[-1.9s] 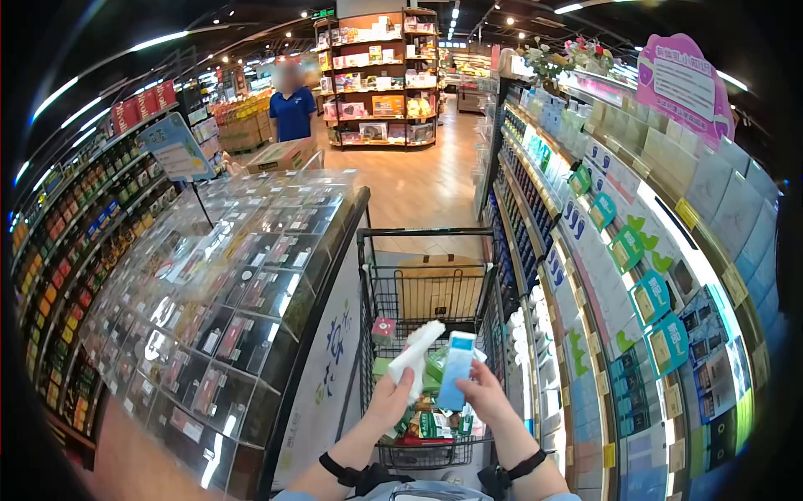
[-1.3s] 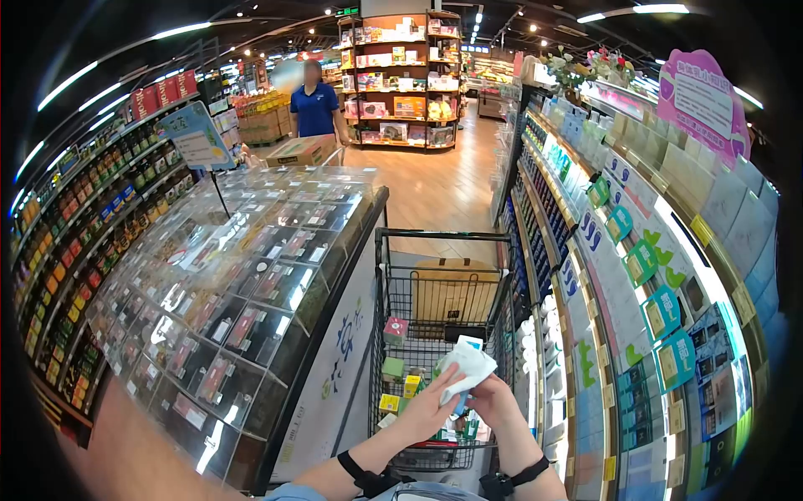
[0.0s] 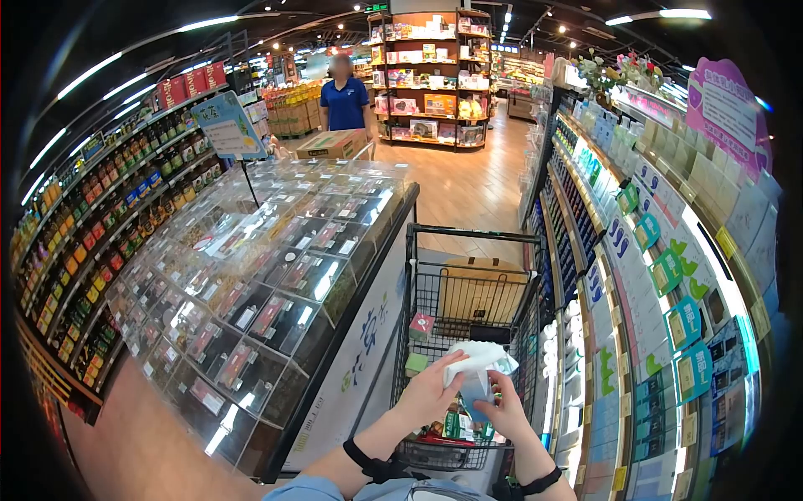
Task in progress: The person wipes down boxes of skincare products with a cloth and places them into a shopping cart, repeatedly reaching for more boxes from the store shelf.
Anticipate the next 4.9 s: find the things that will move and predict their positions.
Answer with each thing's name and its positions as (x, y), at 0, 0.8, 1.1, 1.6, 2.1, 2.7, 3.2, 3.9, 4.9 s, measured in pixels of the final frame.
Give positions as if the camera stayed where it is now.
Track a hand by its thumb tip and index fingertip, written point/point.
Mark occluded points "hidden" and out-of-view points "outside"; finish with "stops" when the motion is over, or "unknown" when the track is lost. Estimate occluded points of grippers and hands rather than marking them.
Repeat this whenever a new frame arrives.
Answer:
white cloth: (478, 359) (458, 358) (461, 353) (428, 376) (446, 364) (427, 367) (405, 399) (423, 348) (446, 391)
blue and white skincare box: (476, 390) (481, 373) (473, 375) (475, 355) (444, 373) (447, 357) (439, 357) (447, 365) (482, 398)
left hand: (462, 378)/(467, 359) (457, 374)/(463, 374) (458, 373)/(461, 361) (416, 369)/(428, 378) (431, 387)/(436, 362) (417, 379)/(429, 383) (405, 367)/(428, 376) (415, 354)/(421, 356) (445, 380)/(451, 394)
right hand: (476, 405)/(489, 374) (478, 381)/(491, 368) (466, 382)/(483, 371) (480, 361)/(500, 356) (444, 382)/(464, 368) (450, 372)/(471, 360) (432, 386)/(460, 360) (453, 395)/(462, 363) (493, 406)/(494, 383)

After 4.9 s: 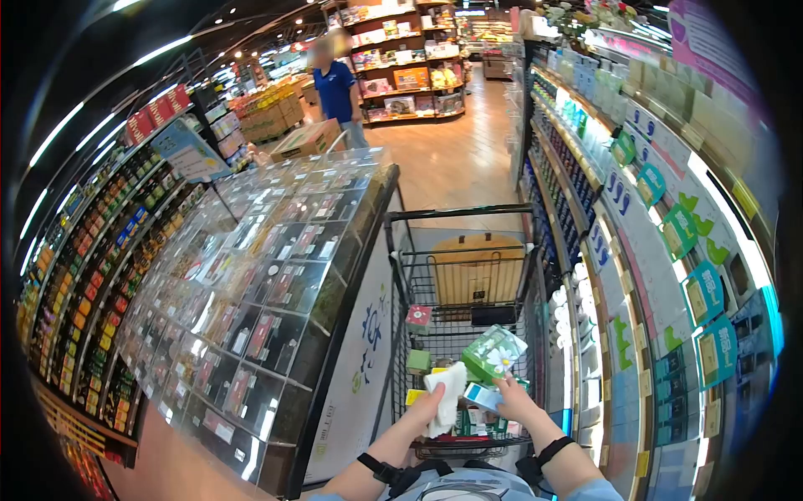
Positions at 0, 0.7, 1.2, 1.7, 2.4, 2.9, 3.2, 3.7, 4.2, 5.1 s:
white cloth: (445, 395) (592, 354) (670, 376) (638, 335) (503, 315) (464, 339) (454, 354) (467, 333) (463, 325) (472, 318)
blue and white skincare box: (484, 398) hidden hidden hidden (490, 415) stops
blue and white skincare box: hidden hidden hidden hidden (526, 344) (484, 364) (490, 358) (490, 357) (479, 369) (495, 354)
left hand: (442, 385)/(452, 396) (585, 331)/(592, 336) (670, 360)/(668, 352) (624, 321)/(629, 317) (490, 360)/(499, 313) (456, 379)/(462, 342) (448, 380)/(454, 349) (459, 357)/(475, 347) (462, 356)/(470, 339) (466, 346)/(479, 345)

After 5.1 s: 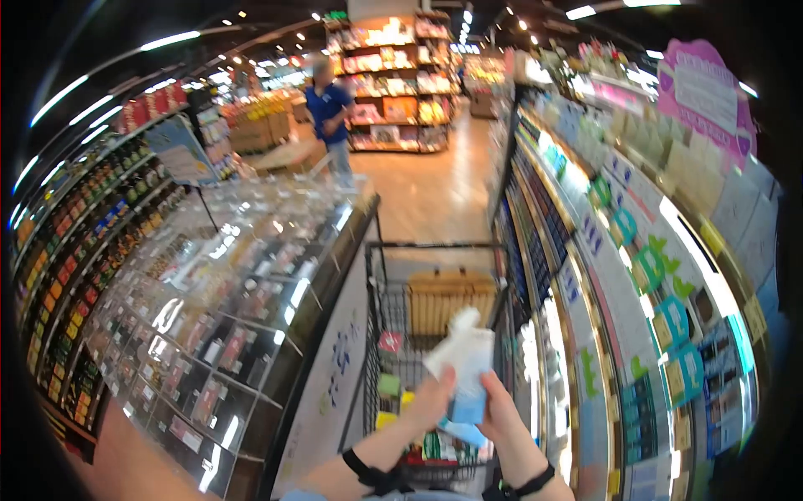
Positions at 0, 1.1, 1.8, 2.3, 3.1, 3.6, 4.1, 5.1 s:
white cloth: (449, 343) (430, 393) (429, 402) (422, 399) (429, 381) (424, 364) (447, 394) (409, 392)
blue and white skincare box: (470, 377) (467, 364) (465, 372) (462, 377) (456, 379) (449, 402) (475, 376) (476, 375)
left hand: (444, 369)/(455, 369) (433, 388)/(435, 373) (414, 384)/(434, 381) (407, 383)/(428, 382) (441, 396)/(439, 371) (429, 383)/(427, 367) (458, 422)/(459, 390) (405, 387)/(414, 388)
right hand: (485, 372)/(470, 363) (465, 375)/(480, 353) (467, 388)/(482, 354) (452, 399)/(472, 366) (450, 393)/(469, 371) (440, 402)/(456, 377) (484, 364)/(487, 357) (484, 375)/(498, 350)

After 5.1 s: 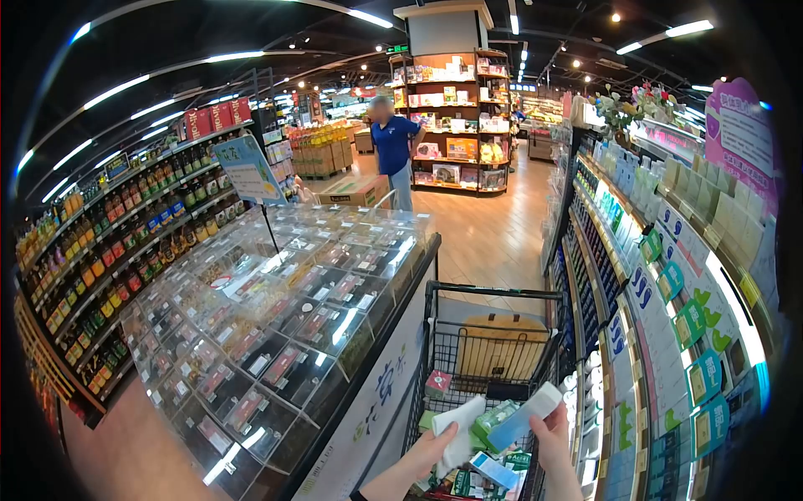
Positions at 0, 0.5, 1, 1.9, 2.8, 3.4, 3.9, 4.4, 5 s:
white cloth: (457, 430) (485, 412) (472, 459) (471, 415) (480, 429) (480, 434) (463, 442) (485, 407) (487, 437)
blue and white skincare box: (523, 418) (498, 428) (514, 414) (497, 426) (505, 429) (526, 415) (502, 424) (497, 349) (519, 411)
left hand: (454, 424)/(461, 426) (483, 429)/(488, 418) (463, 434)/(477, 438) (470, 432)/(469, 422) (483, 452)/(485, 422) (480, 452)/(486, 431) (458, 436)/(468, 433) (490, 384)/(493, 371) (498, 434)/(501, 419)
right hand: (531, 419)/(546, 397) (489, 441)/(505, 415) (524, 423)/(542, 392) (496, 439)/(511, 415) (512, 423)/(516, 413) (534, 413)/(543, 401) (503, 432)/(520, 407) (550, 337)/(590, 292) (515, 429)/(531, 405)

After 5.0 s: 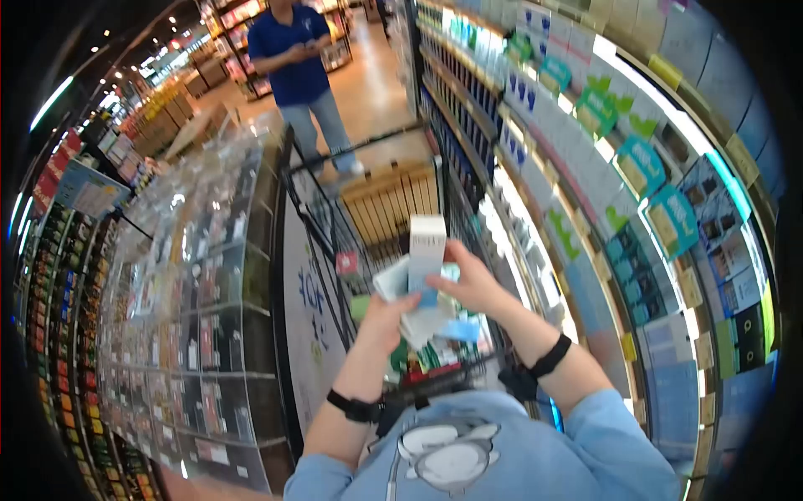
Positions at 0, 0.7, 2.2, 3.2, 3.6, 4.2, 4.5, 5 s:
white cloth: (408, 304) (395, 311) (500, 213) (405, 262) (386, 263) (419, 284) (422, 279) (403, 294)
blue and white skincare box: (425, 259) (461, 291) (482, 308) stops
blue and white skincare box: hidden hidden (726, 193) (428, 286) (420, 287) (440, 259) (447, 258) (438, 259)
left hand: (417, 296)/(413, 276) (392, 316)/(390, 296) (480, 220)/(480, 207) (409, 293)/(402, 275) (389, 281)/(396, 277) (431, 314)/(422, 277) (435, 310)/(425, 270) (430, 317)/(409, 281)
right hand: (431, 283)/(436, 248) (469, 303)/(477, 285) (712, 228)/(742, 188) (414, 291)/(433, 268) (419, 291)/(429, 268) (442, 273)/(455, 241) (444, 276)/(457, 245) (441, 278)/(467, 239)

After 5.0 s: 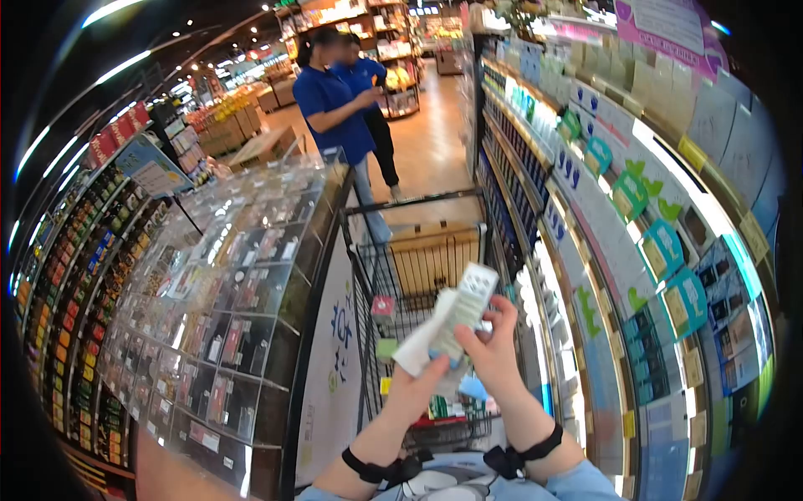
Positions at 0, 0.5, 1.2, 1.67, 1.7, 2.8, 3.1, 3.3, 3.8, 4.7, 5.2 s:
white cloth: (427, 338) (431, 360) (404, 336) (442, 335) (442, 338) (442, 343) (433, 364) (432, 374) (414, 318) (423, 376) (463, 345)
blue and white skincare box: (462, 314) (468, 322) (474, 317) (478, 326) (480, 326) (481, 323) (457, 330) (450, 340) (448, 342) (458, 347) (488, 337)
left hand: (445, 361)/(435, 329) (417, 344)/(442, 331) (385, 335)/(401, 322) (447, 363)/(450, 338) (448, 366)/(450, 342) (451, 371)/(447, 349) (429, 348)/(434, 343) (425, 351)/(434, 346) (421, 342)/(417, 331) (424, 363)/(433, 357) (463, 373)/(462, 354)
right hand: (461, 330)/(490, 302) (478, 317)/(480, 292) (468, 328)/(489, 291) (480, 326)/(485, 293) (482, 324)/(487, 292) (493, 319)/(495, 297) (455, 344)/(482, 311) (446, 369)/(469, 315) (444, 355)/(463, 311) (473, 333)/(473, 317) (487, 341)/(506, 323)

